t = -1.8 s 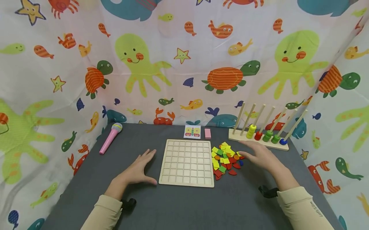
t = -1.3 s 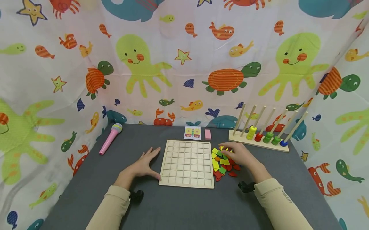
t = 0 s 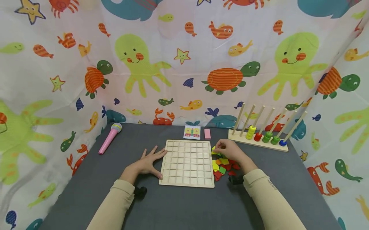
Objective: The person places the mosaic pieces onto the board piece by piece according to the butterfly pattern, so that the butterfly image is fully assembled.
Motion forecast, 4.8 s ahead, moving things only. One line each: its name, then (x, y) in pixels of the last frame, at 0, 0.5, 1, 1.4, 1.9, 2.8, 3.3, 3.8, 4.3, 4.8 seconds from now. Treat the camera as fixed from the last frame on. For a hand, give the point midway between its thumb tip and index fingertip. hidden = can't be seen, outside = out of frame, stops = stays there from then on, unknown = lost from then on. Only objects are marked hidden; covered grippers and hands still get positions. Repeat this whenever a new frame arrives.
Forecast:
yellow square tile: (214, 149) (197, 146) (186, 146) (176, 147) (171, 149) stops
right hand: (215, 150) (198, 144) (187, 144) (179, 144) (173, 146) (171, 145) (180, 142) (191, 141) (204, 142) (215, 145)

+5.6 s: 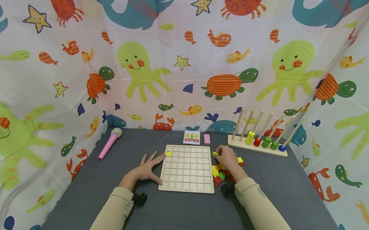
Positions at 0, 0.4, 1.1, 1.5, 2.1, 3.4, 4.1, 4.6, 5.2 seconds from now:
yellow square tile: (215, 154) (206, 148) (183, 148) (175, 151) stops
right hand: (216, 153) (208, 148) (184, 146) (178, 149) (176, 151) (195, 145) (215, 146) (223, 150) (222, 150)

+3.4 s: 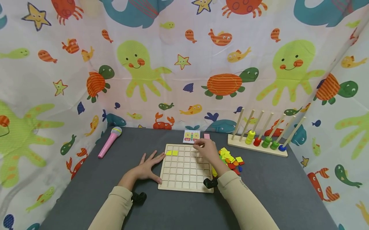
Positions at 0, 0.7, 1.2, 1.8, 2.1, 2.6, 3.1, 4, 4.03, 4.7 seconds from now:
yellow square tile: hidden hidden (221, 151) (221, 152) (216, 146) (202, 147) (189, 150) (181, 153) stops
right hand: (195, 145) (215, 146) (223, 150) (222, 149) (217, 144) (203, 145) (190, 147) (181, 152) (181, 152) (186, 148)

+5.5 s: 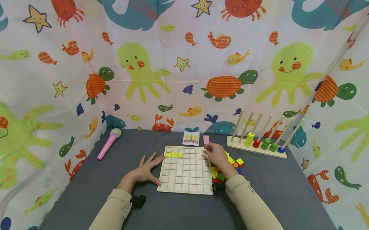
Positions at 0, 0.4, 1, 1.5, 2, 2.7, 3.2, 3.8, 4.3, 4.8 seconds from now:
orange round tile: hidden hidden hidden hidden (200, 150) (187, 155) stops
right hand: (205, 150) (215, 150) (220, 153) (215, 151) (201, 149) (189, 153) (188, 153) (199, 149) (214, 148) (221, 149)

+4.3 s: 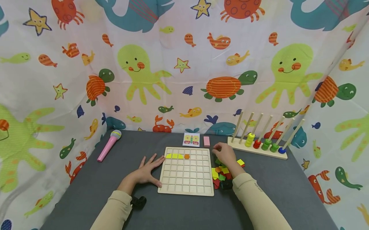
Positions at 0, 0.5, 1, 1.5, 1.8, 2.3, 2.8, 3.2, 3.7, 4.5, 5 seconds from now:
yellow square tile: (223, 152) (223, 152) (223, 153) (214, 147) (203, 149) (194, 154) (192, 156) stops
right hand: (214, 148) (222, 149) (222, 152) (212, 146) (203, 148) (195, 152) (193, 154) (192, 155) (192, 156) (207, 151) (224, 153)

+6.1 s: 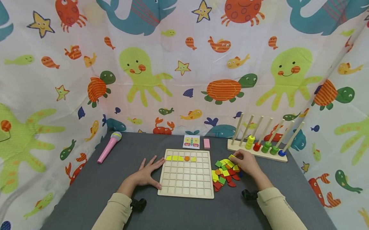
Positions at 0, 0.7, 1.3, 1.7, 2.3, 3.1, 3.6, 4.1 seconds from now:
yellow square tile: (232, 158) (212, 150) (201, 156) (199, 158) stops
right hand: (232, 157) (212, 149) (201, 154) (200, 156) (205, 154) (224, 157) (234, 161) (236, 166)

